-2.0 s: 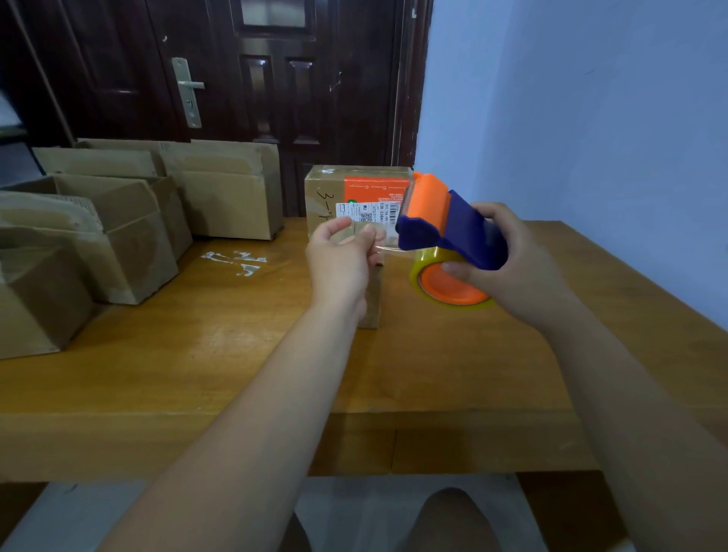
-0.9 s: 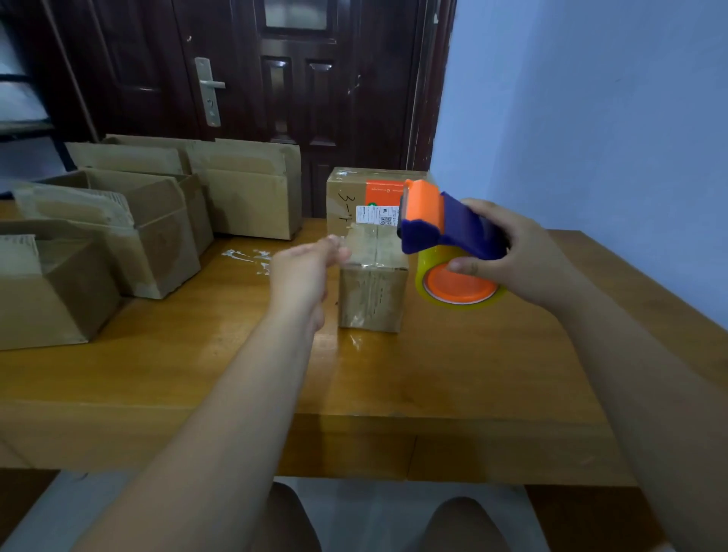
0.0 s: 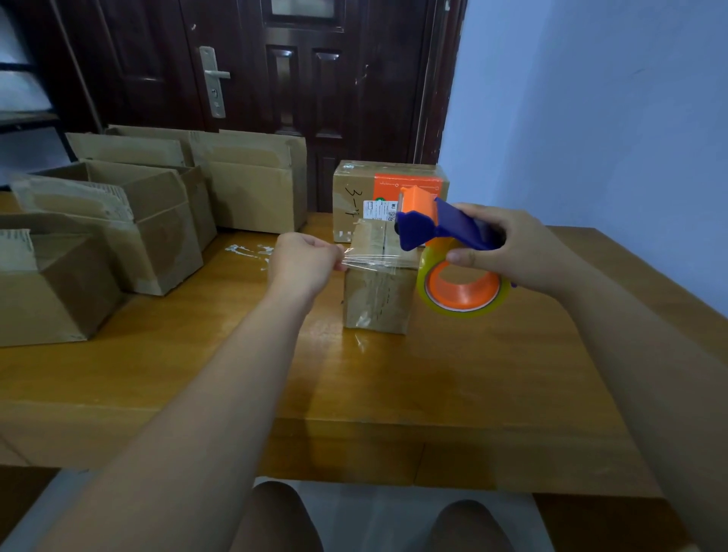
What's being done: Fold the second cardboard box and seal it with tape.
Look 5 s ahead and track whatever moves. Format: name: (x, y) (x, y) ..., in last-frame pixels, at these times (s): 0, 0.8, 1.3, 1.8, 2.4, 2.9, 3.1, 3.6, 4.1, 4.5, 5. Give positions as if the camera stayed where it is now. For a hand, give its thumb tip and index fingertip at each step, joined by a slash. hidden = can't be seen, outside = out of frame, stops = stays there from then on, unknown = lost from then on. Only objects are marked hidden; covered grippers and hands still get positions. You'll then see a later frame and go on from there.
blue and orange tape dispenser: (455, 248) (449, 266) (443, 264) (446, 270) (483, 276) (514, 282) (515, 296) (495, 294) (493, 278) (494, 317) (514, 336)
left hand: (340, 244)/(346, 258) (343, 261)/(350, 273) (352, 283)/(323, 246) (375, 276)/(370, 235) (349, 273)/(365, 238) (350, 276)/(362, 237) (357, 269)/(363, 238) (361, 278)/(374, 245) (419, 294)/(415, 256) (422, 318)/(413, 283) (442, 287)/(429, 232)
right hand: (446, 253)/(439, 204) (438, 266)/(434, 222) (428, 262)/(427, 225) (431, 266)/(426, 235) (473, 280)/(465, 235) (504, 286)/(496, 228) (500, 303)/(494, 239) (465, 286)/(448, 239) (444, 270)/(428, 239) (461, 303)/(457, 299) (511, 323)/(478, 354)

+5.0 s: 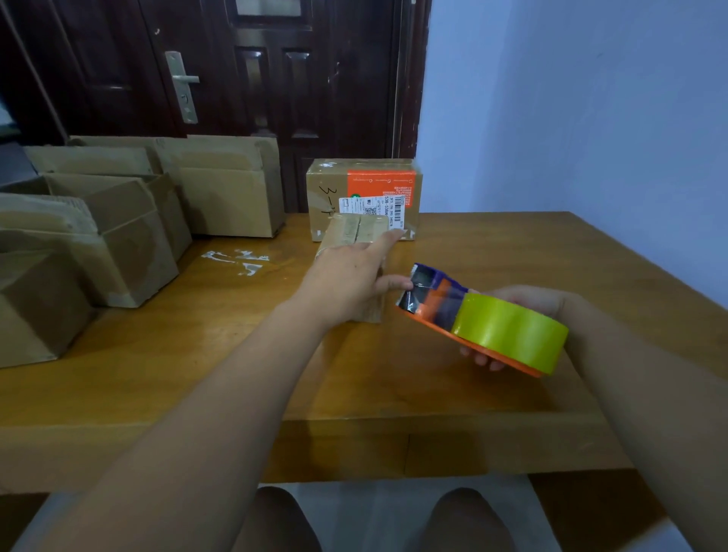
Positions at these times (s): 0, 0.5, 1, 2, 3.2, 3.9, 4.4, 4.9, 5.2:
blue and orange tape dispenser: (483, 321) (479, 302) (468, 301) stops
left hand: (415, 279)/(400, 225) (379, 283)/(396, 224) (376, 275)/(384, 263) (365, 260)/(381, 207) (312, 269)/(324, 255) (326, 267)/(326, 255) (320, 247)/(336, 239) (334, 261)/(334, 238) (334, 269)/(337, 240)
right hand: (482, 309)/(456, 342) (475, 282)/(468, 303) (457, 275)/(475, 289) (404, 254)/(383, 225) (379, 271)/(369, 246) (367, 271)/(366, 254) (372, 256)/(357, 245) (359, 265)/(358, 250) (364, 264)/(361, 246)

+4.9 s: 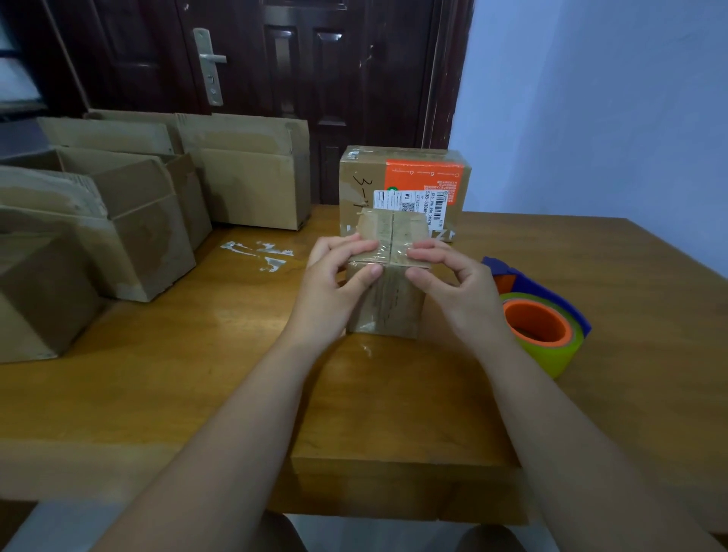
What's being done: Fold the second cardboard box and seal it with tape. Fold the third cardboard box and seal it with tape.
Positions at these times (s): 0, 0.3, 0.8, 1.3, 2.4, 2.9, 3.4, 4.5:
small cardboard box: (389, 273) (390, 275) (391, 274) (390, 272) (409, 219) (411, 210) stops
medium plain cardboard box: (248, 172) (248, 172) (248, 172) (248, 172) (248, 172) (248, 172) (262, 167) (341, 273)
left hand: (376, 264)/(377, 237) (374, 273)/(380, 240) (371, 265)/(377, 239) (359, 257)/(375, 236) (378, 210)/(367, 187) (275, 139)/(276, 87) (282, 130)/(286, 128) (456, 246)/(456, 228)
right hand: (405, 271)/(407, 253) (410, 270)/(408, 248) (406, 271)/(407, 253) (421, 261)/(416, 237) (453, 206)/(449, 187) (325, 164)/(311, 142) (344, 179)/(346, 156) (412, 192)/(414, 184)

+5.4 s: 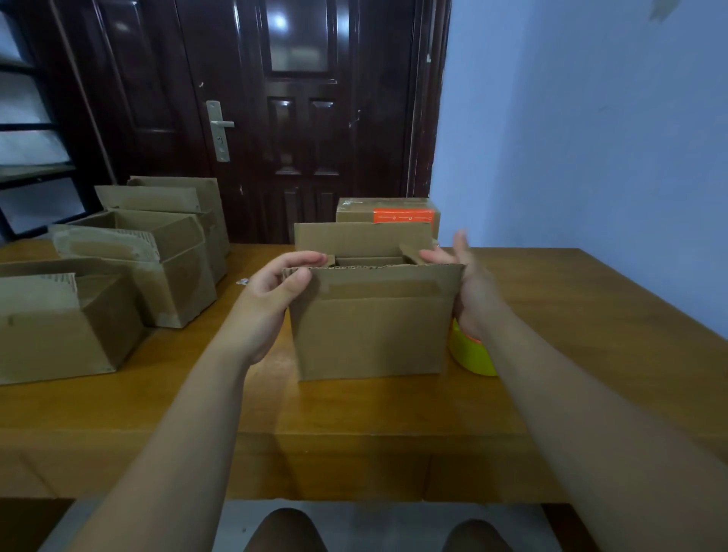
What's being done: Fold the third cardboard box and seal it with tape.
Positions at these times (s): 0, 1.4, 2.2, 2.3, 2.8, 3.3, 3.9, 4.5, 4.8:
blue and orange tape dispenser: (471, 347) (471, 347) (471, 347) (485, 327) (487, 269) (442, 191) (381, 219) (349, 223) (344, 221)
medium plain cardboard box: (371, 305) (373, 317) (373, 316) (373, 316) (372, 317) (373, 316) (375, 323) stops
left hand: (311, 261)/(324, 256) (314, 265)/(303, 230) (368, 278)/(355, 275) (367, 278)/(354, 275) (367, 278)/(355, 277) (356, 275)/(357, 268) (339, 196)/(355, 216) (293, 246)/(301, 246) (299, 251)/(301, 263)
right hand: (456, 227)/(414, 255) (434, 273)/(415, 271) (510, 329)/(513, 331) (507, 328)/(511, 334) (487, 285)/(475, 273) (454, 176)/(443, 193) (382, 214)/(396, 187) (340, 216)/(348, 181) (342, 215)/(351, 182)

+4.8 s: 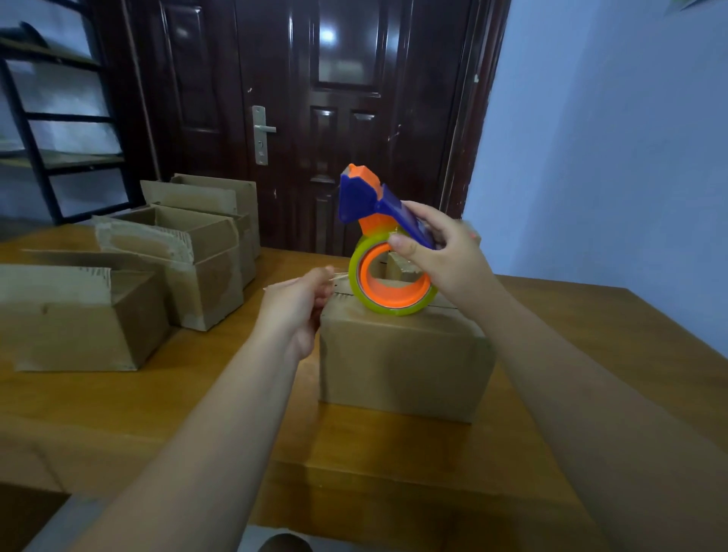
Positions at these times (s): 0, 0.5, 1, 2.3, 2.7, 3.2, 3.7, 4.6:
blue and orange tape dispenser: (389, 244) (374, 240) (362, 240) (362, 243) (363, 241) (373, 237) (427, 253) (491, 260)
medium plain cardboard box: (404, 349) (404, 349) (404, 349) (404, 349) (401, 352) (410, 350) (419, 348) (424, 349)
left hand: (334, 268)/(335, 280) (324, 274)/(329, 284) (332, 285)/(334, 291) (308, 293)/(315, 284) (351, 279)/(333, 269) (358, 286)/(354, 296) (367, 288)/(363, 267) (442, 301)/(405, 251)
right hand: (386, 236)/(399, 202) (380, 237)/(396, 198) (377, 243)/(393, 199) (381, 246)/(396, 203) (378, 244)/(395, 203) (380, 241)/(390, 200) (429, 247)/(425, 208) (475, 257)/(471, 210)

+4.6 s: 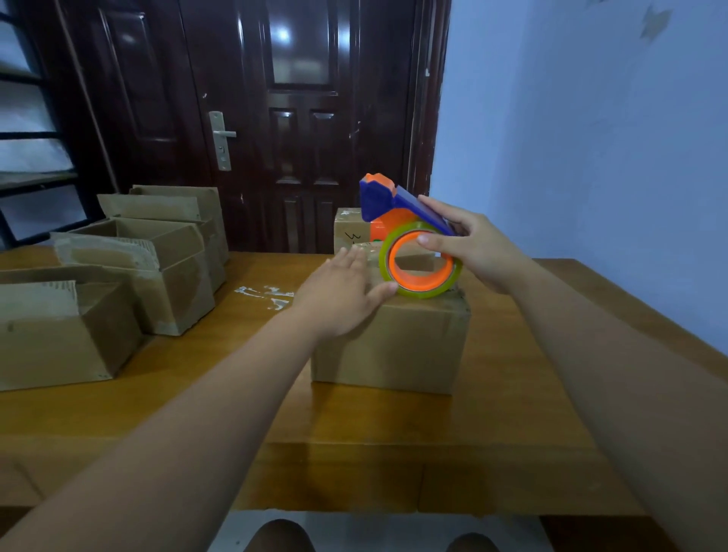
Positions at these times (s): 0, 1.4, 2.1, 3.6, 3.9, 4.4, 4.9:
blue and orange tape dispenser: (414, 236) (451, 242) (512, 279) (439, 290) (449, 298) (473, 309) (475, 321)
medium plain cardboard box: (389, 330) (391, 330) (389, 328) (315, 317) stops
left hand: (395, 282)/(361, 240) (391, 285)/(360, 254) (390, 287)/(360, 257) (402, 310)/(380, 268) (399, 307)/(382, 267) stops
right hand: (417, 238)/(414, 197) (456, 239)/(445, 196) (517, 279)/(500, 239) (436, 282)/(444, 236) (442, 292)/(446, 247) (467, 302)/(465, 257) (461, 311)/(451, 266)

